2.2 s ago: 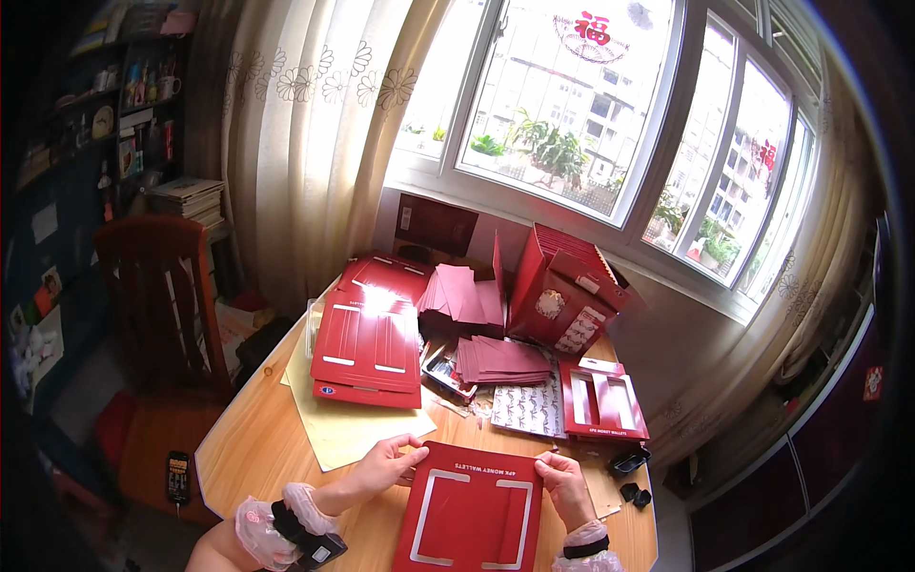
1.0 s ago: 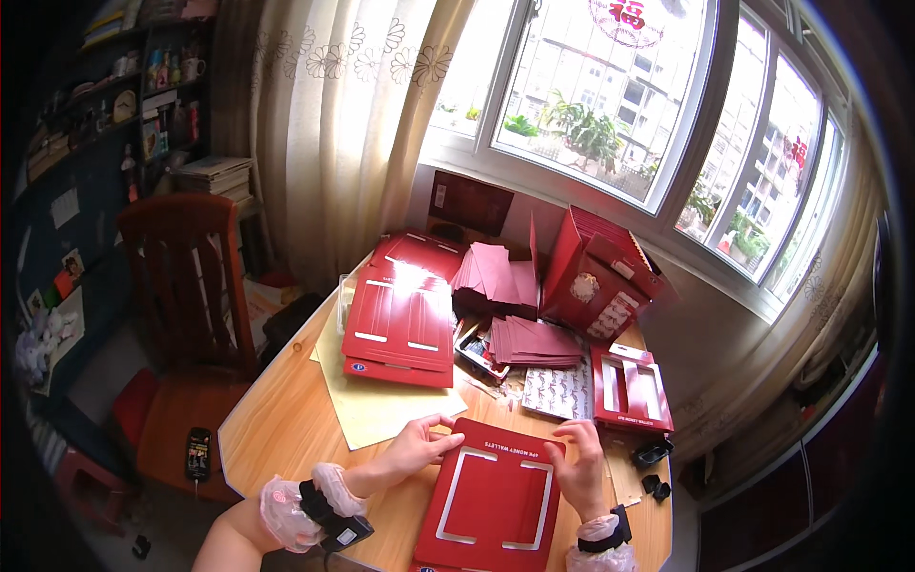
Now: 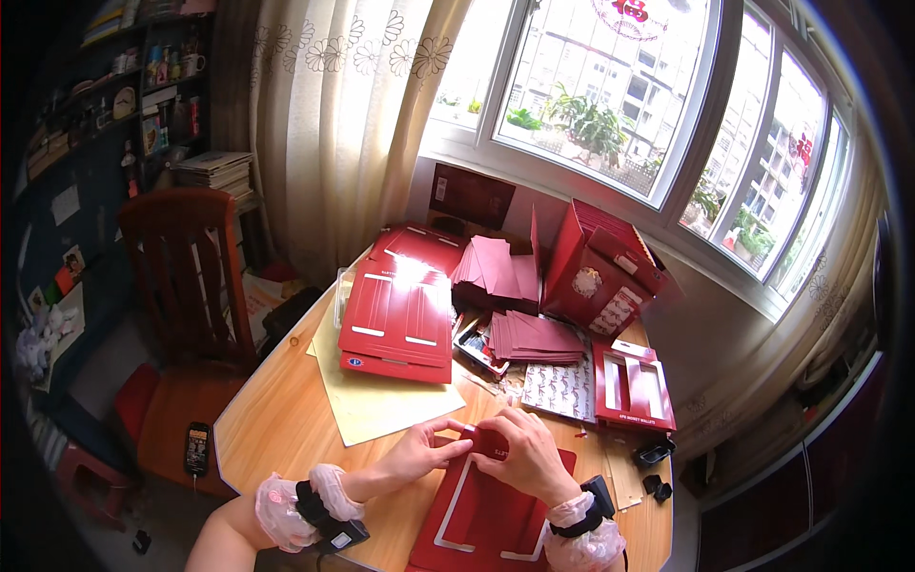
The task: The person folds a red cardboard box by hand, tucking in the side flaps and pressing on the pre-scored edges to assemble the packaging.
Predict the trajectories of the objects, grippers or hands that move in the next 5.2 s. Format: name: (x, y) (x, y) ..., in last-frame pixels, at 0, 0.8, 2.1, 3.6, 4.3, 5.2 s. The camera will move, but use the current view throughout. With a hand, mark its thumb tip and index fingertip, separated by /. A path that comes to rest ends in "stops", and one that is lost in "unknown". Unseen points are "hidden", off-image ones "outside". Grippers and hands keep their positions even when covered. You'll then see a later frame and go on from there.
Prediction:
flat red cardboard box: (493, 508) (489, 511) (471, 511) (465, 498) (467, 520) (451, 511)
left hand: (468, 440)/(471, 432) (468, 443)/(471, 430) (469, 444)/(473, 436) (457, 427)/(458, 421) (468, 457)/(460, 454) (454, 443)/(445, 447)
right hand: (477, 453)/(483, 424) (477, 456)/(482, 432) (480, 459)/(501, 445) (510, 451)/(509, 423) (501, 470)/(500, 447) (504, 450)/(509, 451)

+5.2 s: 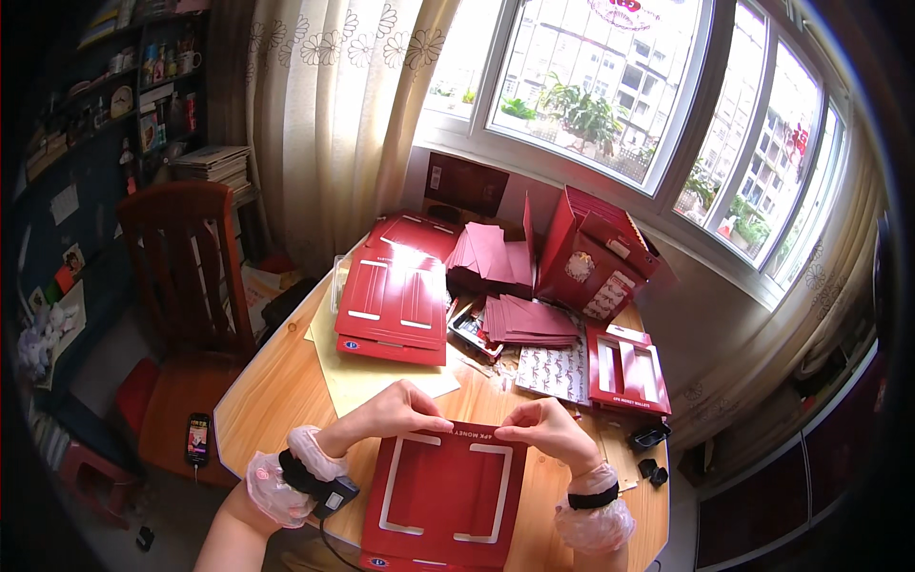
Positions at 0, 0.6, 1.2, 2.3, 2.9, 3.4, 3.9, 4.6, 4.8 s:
flat red cardboard box: (446, 492) (448, 509) (425, 506) (460, 489) (471, 481) (476, 465) (481, 484) (485, 494) (470, 503)
left hand: (449, 424)/(440, 428) (466, 443)/(463, 447) (456, 438)/(444, 442) (427, 417)/(421, 423) (427, 404)/(428, 410) (435, 401)/(444, 385) (452, 419)/(462, 403) (463, 441)/(473, 399) (454, 417)/(465, 408)
right hand: (498, 430)/(503, 432) (477, 445)/(481, 448) (485, 442)/(494, 446) (524, 422)/(527, 425) (536, 412)/(537, 416) (546, 404)/(545, 404) (474, 425)/(470, 397) (482, 427)/(486, 414) (476, 433)/(479, 429)

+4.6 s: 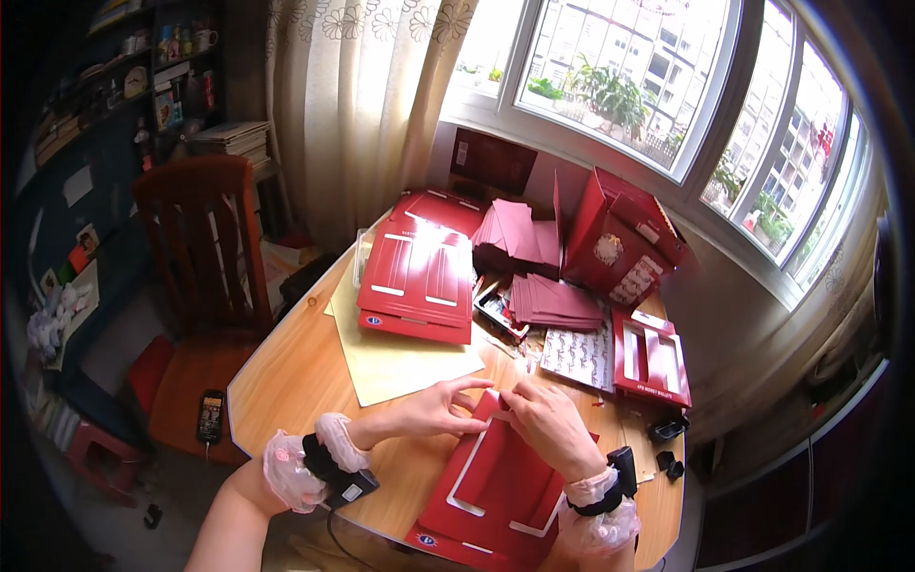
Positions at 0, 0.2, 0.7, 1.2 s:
flat red cardboard box: (503, 480) (487, 489) (480, 484) (464, 493)
left hand: (483, 425)/(494, 382) (475, 400)/(486, 390) (473, 412)/(488, 392) (461, 393)/(478, 381)
right hand: (504, 411)/(509, 397) (497, 417)/(500, 413) (493, 410)/(488, 405) (489, 414)/(486, 409)

